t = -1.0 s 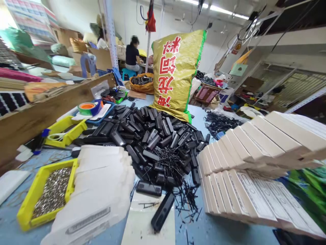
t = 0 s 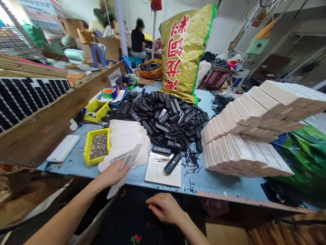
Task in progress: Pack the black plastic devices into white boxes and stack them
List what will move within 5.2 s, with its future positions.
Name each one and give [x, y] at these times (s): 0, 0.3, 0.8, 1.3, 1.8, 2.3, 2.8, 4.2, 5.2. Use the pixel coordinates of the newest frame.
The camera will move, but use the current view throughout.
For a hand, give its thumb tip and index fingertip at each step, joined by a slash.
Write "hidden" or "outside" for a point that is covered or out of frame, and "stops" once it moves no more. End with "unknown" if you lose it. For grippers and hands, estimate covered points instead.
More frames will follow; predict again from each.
white cardboard box: [125, 170] [146, 177] [142, 182] [148, 183] [144, 189] [140, 188] [151, 169] [140, 166] [148, 167]
black plastic device: [172, 164] [172, 164] [172, 164] [172, 164] [172, 164] [172, 166] [166, 169] [144, 160] [153, 162]
left hand: [135, 165]/[136, 166] [155, 179]/[159, 169] [153, 179]/[157, 163] [158, 184]/[154, 155] [158, 186]/[158, 158] [149, 175]/[149, 161] [144, 159]/[149, 161] [148, 170]/[143, 160] [151, 172]/[149, 160]
right hand: [152, 199]/[147, 195] [152, 168]/[154, 158] [169, 166]/[165, 162] [158, 171]/[152, 164] [158, 173]/[155, 164] [170, 173]/[161, 163] [165, 173]/[170, 164] [193, 183]/[192, 185] [162, 155]/[159, 154]

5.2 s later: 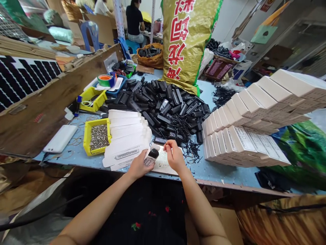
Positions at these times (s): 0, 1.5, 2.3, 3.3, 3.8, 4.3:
left hand: [153, 163]/[151, 152] [153, 164]/[150, 151] [153, 160]/[149, 148] [149, 162]/[145, 149] [153, 162]/[151, 149] [154, 159]/[147, 140]
right hand: [165, 147]/[162, 146] [168, 145]/[161, 146] [157, 158]/[156, 149] [159, 189]/[157, 190] [155, 153]/[153, 150] [153, 153]/[148, 149]

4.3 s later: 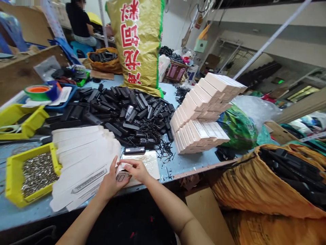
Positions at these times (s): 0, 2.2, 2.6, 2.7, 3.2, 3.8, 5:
white cardboard box: [122, 172] [214, 131] [219, 132] hidden hidden hidden hidden
white cardboard box: [88, 182] [88, 182] [88, 182] [88, 182] [86, 184] [95, 178] [115, 197]
left hand: [127, 174]/[115, 155] [199, 130]/[188, 125] [191, 133]/[185, 128] [174, 152]/[173, 144] [89, 190]/[92, 175] [99, 182]/[102, 177] [126, 202]/[122, 172]
right hand: [121, 170]/[115, 166] [222, 133]/[217, 134] [253, 144]/[245, 141] [240, 161]/[238, 156] [141, 178]/[138, 175] [128, 163]/[125, 159] [128, 183]/[118, 176]

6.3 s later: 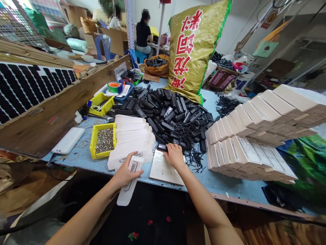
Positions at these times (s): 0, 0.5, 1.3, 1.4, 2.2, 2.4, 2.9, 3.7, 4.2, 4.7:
white cardboard box: [130, 179] [131, 182] [150, 164] [149, 164] [146, 163] [151, 163] [155, 164] [153, 163] [154, 167] [197, 165]
black plastic device: [164, 148] [166, 148] [179, 162] [184, 163] [143, 163] [149, 163] hidden hidden hidden hidden
left hand: [143, 171]/[138, 154] [141, 167]/[133, 157] [142, 157]/[147, 158] [143, 159]/[148, 159] [151, 170]/[144, 155] [154, 170]/[148, 156] [155, 170]/[154, 153] [155, 167]/[149, 145] [157, 161]/[149, 145] [126, 153]/[124, 149]
right hand: [164, 153]/[164, 147] [170, 154]/[170, 147] [181, 157]/[183, 158] [183, 155]/[183, 157] [188, 162]/[186, 162] [191, 164]/[188, 164] [185, 154]/[184, 150] [154, 160]/[150, 156] [145, 179]/[159, 154] unknown

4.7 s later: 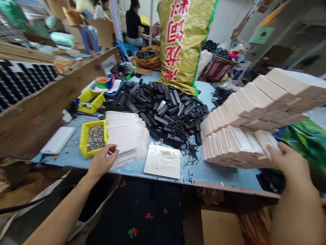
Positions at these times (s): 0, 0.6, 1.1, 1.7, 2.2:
white cardboard box: [187, 157] [268, 147] stops
white cardboard box: [125, 154] [122, 156] [139, 170] [136, 189] [131, 186]
left hand: [116, 150]/[114, 146] [123, 161]/[127, 152] [141, 186]/[146, 164] [149, 186]/[153, 171] [149, 178]/[143, 149]

